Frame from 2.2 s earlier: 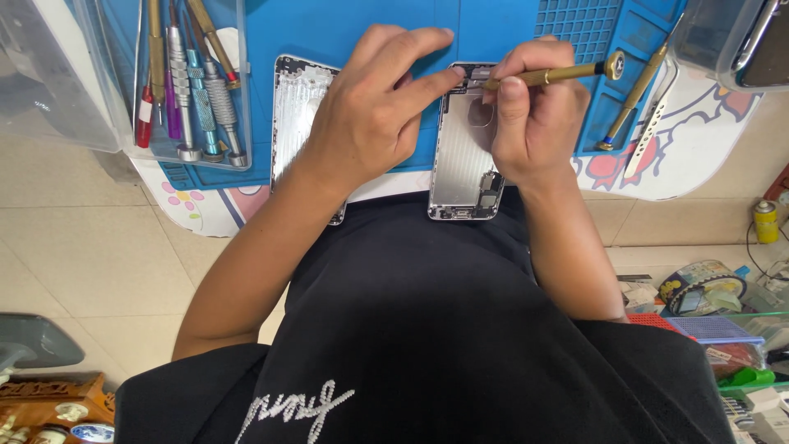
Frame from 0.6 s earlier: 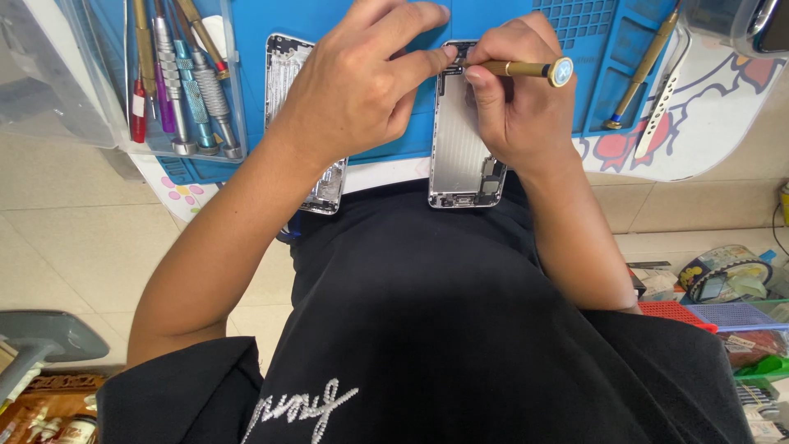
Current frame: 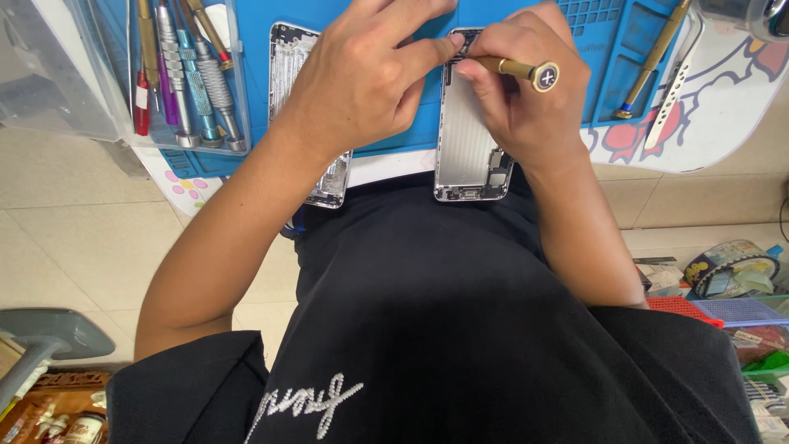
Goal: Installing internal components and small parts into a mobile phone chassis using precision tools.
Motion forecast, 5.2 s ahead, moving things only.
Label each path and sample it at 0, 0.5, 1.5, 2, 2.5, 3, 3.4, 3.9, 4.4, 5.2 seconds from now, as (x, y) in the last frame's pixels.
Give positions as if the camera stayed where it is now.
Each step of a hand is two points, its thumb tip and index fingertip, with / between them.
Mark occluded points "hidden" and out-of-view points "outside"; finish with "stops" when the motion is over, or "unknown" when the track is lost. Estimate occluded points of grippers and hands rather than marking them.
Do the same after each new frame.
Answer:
brass precision screwdriver with cross-marked cap: (510, 68) (497, 79) (461, 76) (455, 78) (458, 76) (467, 79) (474, 82) (647, 67) (580, 8) (593, 26)
silver phone chassis with speaker and components fitted: (477, 116) (477, 116) (477, 116) (477, 116) (477, 116) (477, 116) (477, 116) (477, 116) (485, 117) (487, 102)
left hand: (418, 61)/(447, 43) (416, 68)/(437, 53) (422, 70)/(437, 61) (420, 69)/(435, 57) (421, 69)/(439, 59) (410, 67)/(442, 56) (411, 63)/(442, 52) (403, 85)/(449, 48) (457, 218)/(411, 229) (437, 182)/(438, 184)
right hand: (449, 62)/(480, 46) (457, 78)/(460, 58) (459, 94)/(502, 88) (465, 97)/(497, 90) (466, 97)/(501, 90) (464, 103)/(495, 97) (452, 95)/(470, 90) (645, 84)/(638, 60) (594, 66)/(592, 37) (599, 80)/(600, 48)

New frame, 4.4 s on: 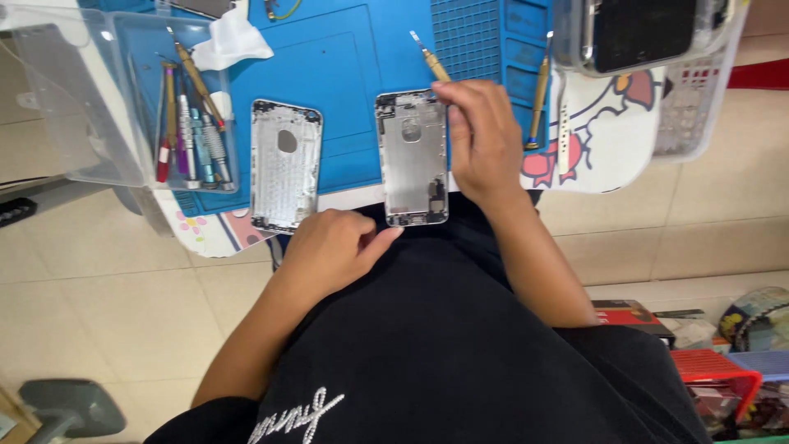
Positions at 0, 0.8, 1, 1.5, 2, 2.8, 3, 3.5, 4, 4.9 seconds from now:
brass precision screwdriver with cross-marked cap: (438, 70) (452, 81) (448, 86) (460, 65) (469, 59) stops
brass precision screwdriver with blue band: (541, 91) (541, 91) (541, 91) (541, 91) (541, 91) (541, 91) (545, 88) (469, 115) (367, 75) (472, 82)
silver phone chassis with speaker and components fitted: (413, 158) (407, 144) (409, 145) (414, 141) stops
left hand: (395, 236)/(360, 250) (374, 206)/(381, 212) (379, 207)/(381, 223) (330, 117)/(322, 99) (419, 268)/(423, 254) (437, 234)/(443, 225) (433, 227)/(441, 216) (431, 223)/(436, 213) (424, 223)/(428, 212) (433, 247)/(439, 237)
right hand: (455, 104)/(443, 84) (462, 113)/(452, 91) (461, 113)/(451, 92) (455, 101)/(453, 79) (437, 97)/(446, 67) (525, 135)/(554, 97) (540, 129)/(553, 95) (459, 140)/(450, 122) (350, 115)/(327, 95) (481, 98)/(469, 89)

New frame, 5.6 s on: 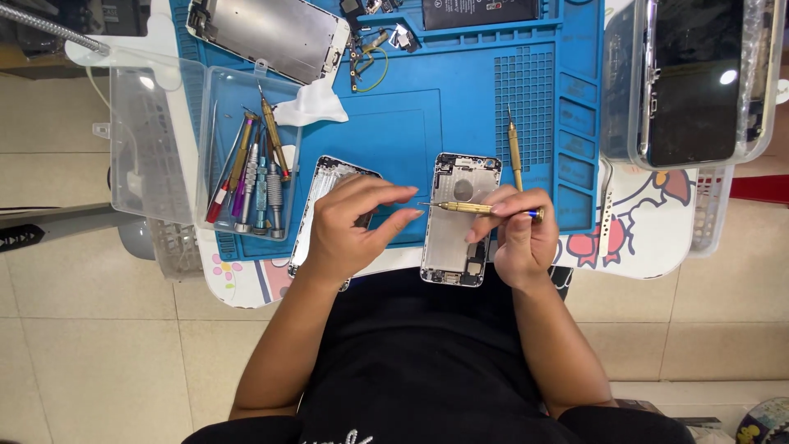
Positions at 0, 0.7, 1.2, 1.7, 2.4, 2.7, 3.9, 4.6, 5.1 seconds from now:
brass precision screwdriver with blue band: (481, 210) (481, 210) (478, 213) (479, 212) (475, 221) (480, 217) (503, 196) (512, 152) (506, 158)
left hand: (417, 212)/(409, 188) (418, 210)/(410, 203) (416, 214)/(411, 204) (418, 214)/(411, 204) (413, 216)/(407, 207) (416, 223)/(408, 212) (422, 229)/(414, 209) (426, 234)/(430, 217) (423, 231)/(426, 209)
right hand: (524, 219)/(504, 207) (520, 219)/(498, 208) (516, 220)/(494, 213) (513, 218)/(491, 213) (480, 221)/(473, 207) (490, 217)/(475, 207) (507, 200)/(503, 190) (496, 147)/(497, 147) (478, 159)/(486, 149)

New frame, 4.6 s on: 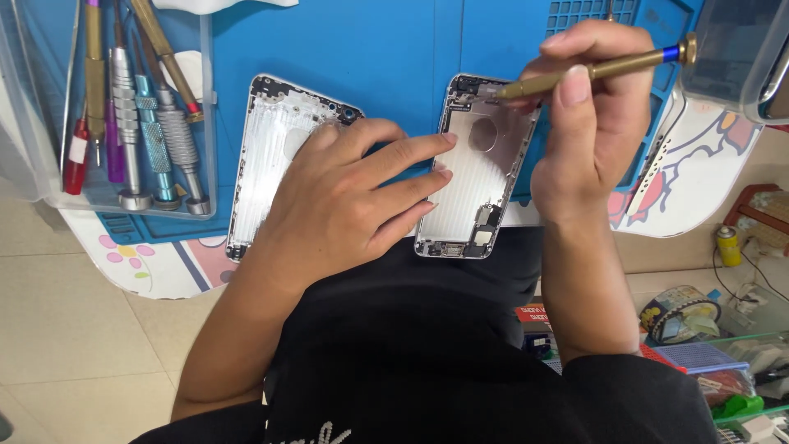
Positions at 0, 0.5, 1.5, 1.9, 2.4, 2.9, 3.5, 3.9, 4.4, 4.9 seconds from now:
brass precision screwdriver with blue band: (587, 73) (576, 83) (565, 86) (565, 87) (559, 99) (554, 102) (588, 104) (548, 124) (527, 133) (529, 138)
left hand: (433, 204)/(439, 178) (428, 197)/(434, 166) (428, 197)/(431, 166) (430, 193)/(431, 165) (427, 193)/(430, 161) (431, 191)/(428, 165) (430, 213)/(433, 182) (434, 177)/(423, 152) (434, 170)/(423, 161) (424, 165)/(416, 160)
right hand: (574, 69)/(566, 64) (540, 93)/(544, 66) (525, 96)/(539, 62) (526, 99)/(541, 64) (516, 110)/(525, 75) (514, 108)/(520, 87) (551, 106)/(554, 91) (541, 119)/(528, 108) (511, 131)/(504, 118) (518, 139)/(509, 119)

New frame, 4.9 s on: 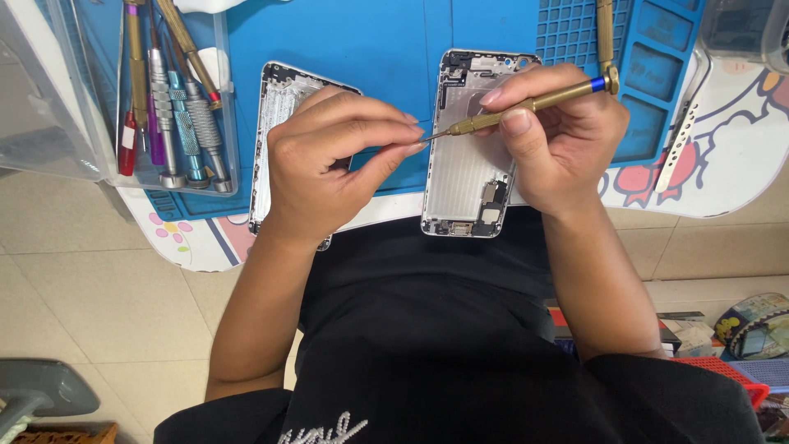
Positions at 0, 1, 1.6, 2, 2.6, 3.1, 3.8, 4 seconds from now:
brass precision screwdriver with blue band: (523, 110) (524, 110) (521, 108) (524, 108) (521, 109) (522, 103) (568, 39) (573, 35)
left hand: (421, 143)/(412, 136) (424, 145)/(415, 132) (424, 146)/(415, 131) (425, 147)/(413, 129) (423, 143)/(409, 131) (424, 154)/(411, 117) (422, 164)/(424, 138) (422, 163)/(423, 138)
right hand: (509, 110)/(504, 93) (506, 112)/(499, 96) (506, 112)/(499, 96) (511, 110)/(501, 95) (507, 110)/(498, 97) (514, 106)/(505, 92) (532, 35)/(536, 38) (523, 42)/(530, 28)

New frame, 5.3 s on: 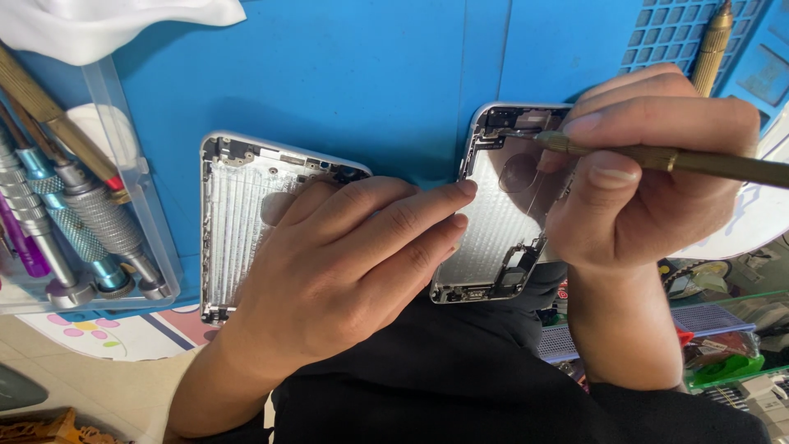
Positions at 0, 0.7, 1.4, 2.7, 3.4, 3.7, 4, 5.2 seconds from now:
brass precision screwdriver with blue band: (666, 159) (663, 168) (658, 179) (600, 239) (598, 239) (599, 241) stops
left hand: (446, 246)/(453, 222) (449, 247)/(451, 221) (449, 245)/(453, 225) (456, 257)/(445, 252) (453, 253)/(443, 252) (455, 256)/(445, 253) (455, 251)/(445, 250) (459, 262)/(444, 248)
right hand: (592, 164)/(608, 115) (586, 165)/(605, 119) (576, 160)/(597, 123) (538, 234)/(546, 217) (536, 236)/(542, 219) (543, 247)/(543, 220) stops

